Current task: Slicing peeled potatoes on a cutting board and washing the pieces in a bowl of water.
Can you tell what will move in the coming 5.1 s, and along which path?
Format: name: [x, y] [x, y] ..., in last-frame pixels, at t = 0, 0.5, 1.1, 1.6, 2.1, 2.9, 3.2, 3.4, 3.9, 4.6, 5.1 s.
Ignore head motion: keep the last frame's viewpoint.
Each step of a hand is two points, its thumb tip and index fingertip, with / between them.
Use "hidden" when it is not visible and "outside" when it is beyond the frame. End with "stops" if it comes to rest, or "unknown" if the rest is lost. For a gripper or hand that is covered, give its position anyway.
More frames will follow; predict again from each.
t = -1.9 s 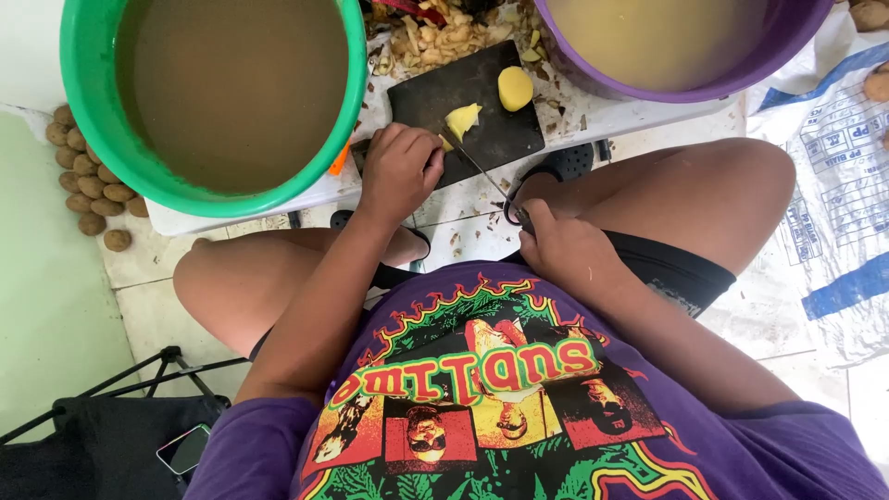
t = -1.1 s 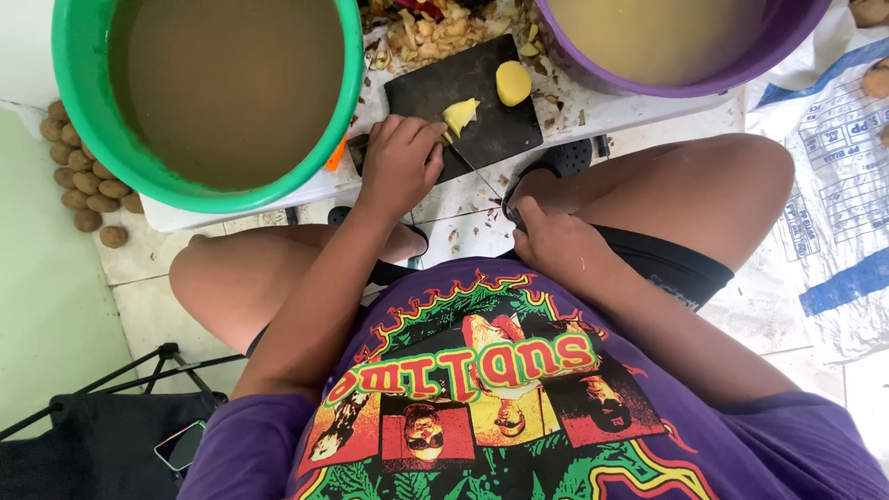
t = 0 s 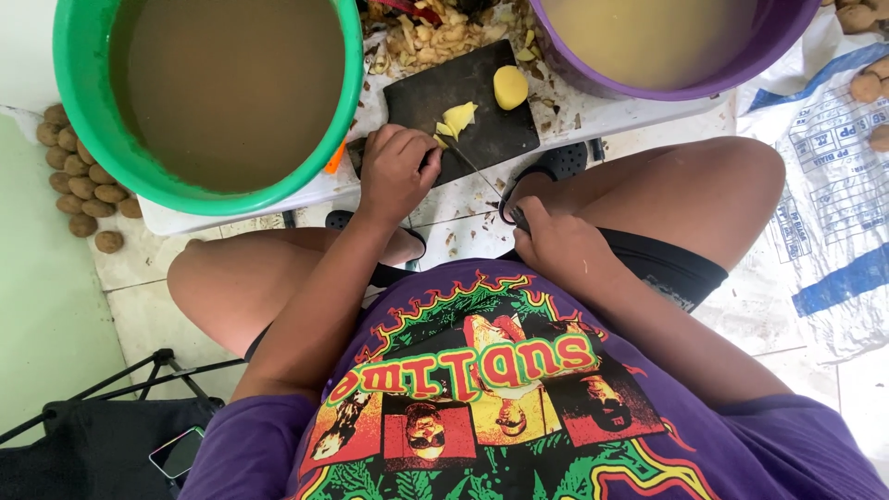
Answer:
right hand: [517, 234]/[526, 212] [514, 238]/[523, 217] [516, 236]/[524, 218] [512, 234]/[521, 219] [524, 239]/[536, 219] [507, 234]/[518, 219] [516, 241]/[534, 232] [523, 241]/[536, 230] [513, 238]/[521, 217] [515, 242]/[531, 229] [514, 240]/[521, 221]

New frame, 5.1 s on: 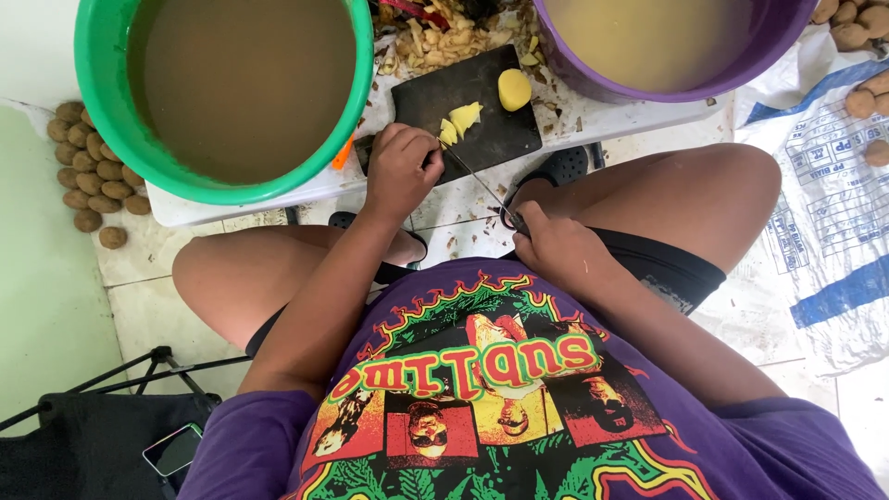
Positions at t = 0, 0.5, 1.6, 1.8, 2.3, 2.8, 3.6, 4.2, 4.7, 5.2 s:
kitchen knife: [486, 186] [483, 185] [481, 184] [485, 186] [484, 187] [481, 186] [484, 187] [487, 189] [514, 160] [485, 150]
left hand: [430, 148]/[436, 147] [435, 148]/[438, 139] [430, 149]/[434, 147] [432, 148]/[437, 139] [431, 149]/[433, 139] [431, 150]/[435, 138] [431, 152]/[433, 152] [434, 150]/[435, 147] [436, 144]/[436, 132] [438, 139]/[448, 92]
right hand: [517, 238]/[524, 219] [509, 235]/[521, 221] [513, 234]/[519, 217] [515, 239]/[526, 221] [517, 241]/[526, 223] [512, 232]/[520, 217] [516, 237]/[521, 217] [522, 243]/[526, 223] [529, 211]/[540, 193] [498, 201]/[503, 192]

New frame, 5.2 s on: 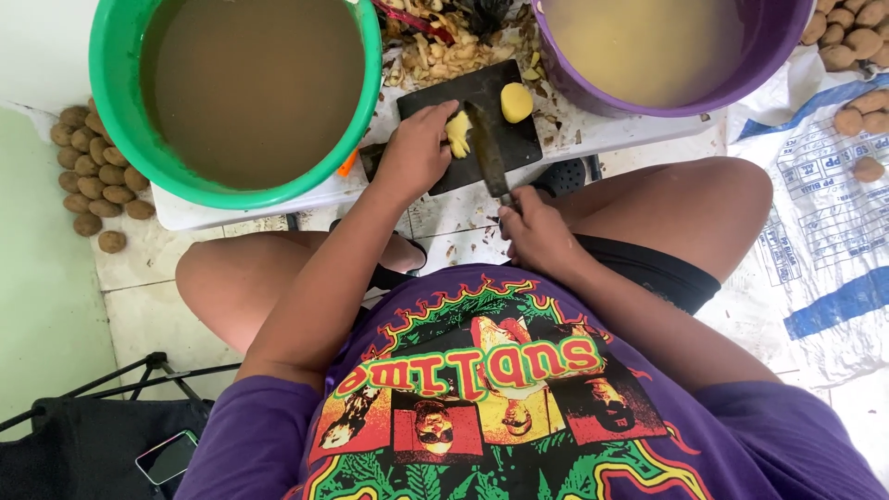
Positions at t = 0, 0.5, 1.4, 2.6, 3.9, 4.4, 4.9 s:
kitchen knife: [490, 157] [493, 165] [477, 167] [471, 167] [476, 154] [662, 41] [671, 49]
pile of thin potato slices: [458, 133] [457, 135] [461, 139] [457, 138] [466, 127] outside hidden
left hand: [444, 146]/[455, 101] [442, 151]/[450, 109] [450, 165]/[449, 135] [444, 180]/[450, 178] [434, 173]/[439, 152] [437, 178]/[438, 156] [438, 180]/[439, 158]
right hand: [503, 207]/[507, 198] [512, 215]/[517, 205] [495, 206]/[489, 201] [495, 207]/[483, 204] [504, 202]/[492, 194] [671, 126]/[685, 90] [681, 130]/[691, 95]

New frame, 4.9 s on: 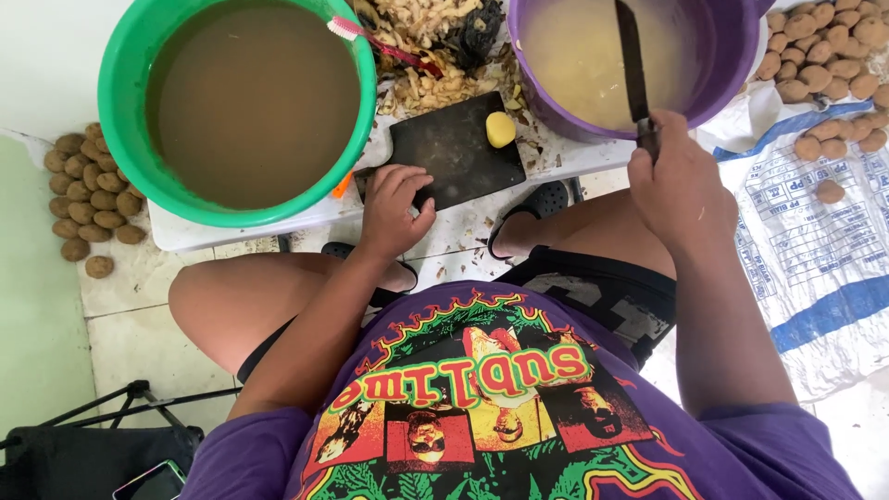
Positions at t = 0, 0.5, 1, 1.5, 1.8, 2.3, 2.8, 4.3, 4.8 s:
kitchen knife: [635, 81] [639, 72] [638, 76] [613, 83] [492, 47] [509, 50] outside [485, 85] [492, 143]
peeled potato chunk: [500, 129] [500, 129] [500, 129] [500, 129] [500, 129] [500, 129] [500, 129] [478, 135] [472, 134]
left hand: [429, 200]/[430, 180] [433, 200]/[432, 183] [433, 201]/[434, 187] [465, 221]/[480, 204] [568, 240]/[579, 215] [522, 277]/[512, 280] [495, 186]/[470, 187] [472, 146]/[466, 127] [469, 144]/[465, 125]
right hand: [648, 151]/[655, 121] [644, 151]/[655, 123] [641, 150]/[651, 122] [619, 156]/[625, 111] [532, 138]/[526, 102] [525, 120]/[532, 65] [605, 43]/outside [510, 172]/[516, 132] [507, 204]/[517, 185]

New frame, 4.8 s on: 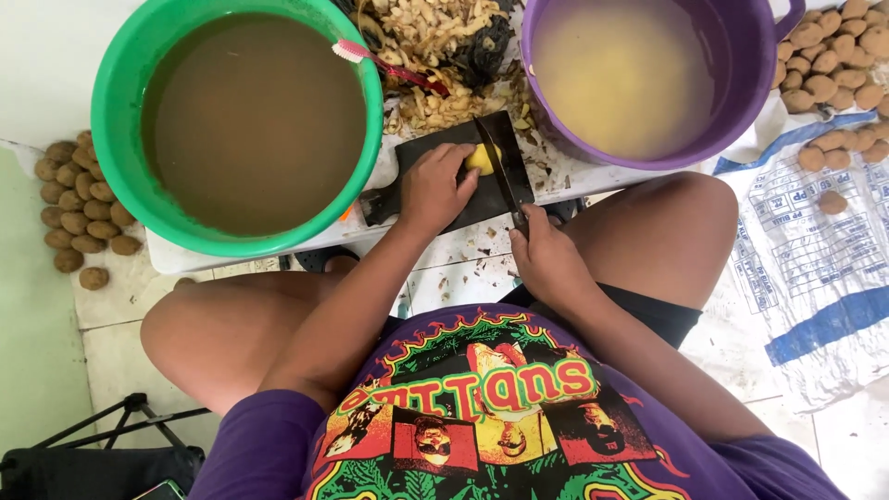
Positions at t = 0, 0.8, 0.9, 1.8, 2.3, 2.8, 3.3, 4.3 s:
kitchen knife: [500, 169] [498, 183] [496, 184] [538, 202] [511, 182] [499, 169] [493, 176] [495, 188]
right hand: [515, 233]/[525, 211] [510, 241]/[520, 226] [510, 241]/[522, 227] [555, 267]/[564, 250] [520, 234]/[529, 217] [513, 234]/[524, 215] [507, 233]/[521, 215] [502, 236]/[512, 225]

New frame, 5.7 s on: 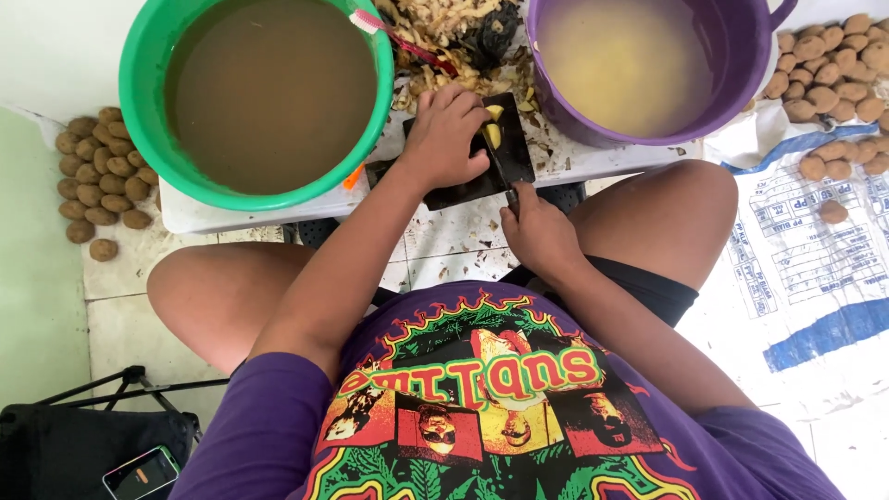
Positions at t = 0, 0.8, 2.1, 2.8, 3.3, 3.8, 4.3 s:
kitchen knife: [497, 167] [465, 170] [468, 177] [469, 177] [475, 191] [472, 182] [473, 192]
left hand: [482, 151]/[486, 115] [449, 162]/[452, 156] stops
right hand: [507, 211]/[516, 188] [479, 220]/[486, 205] [484, 226]/[489, 215] [487, 229]/[492, 217] [490, 239]/[497, 229] stops

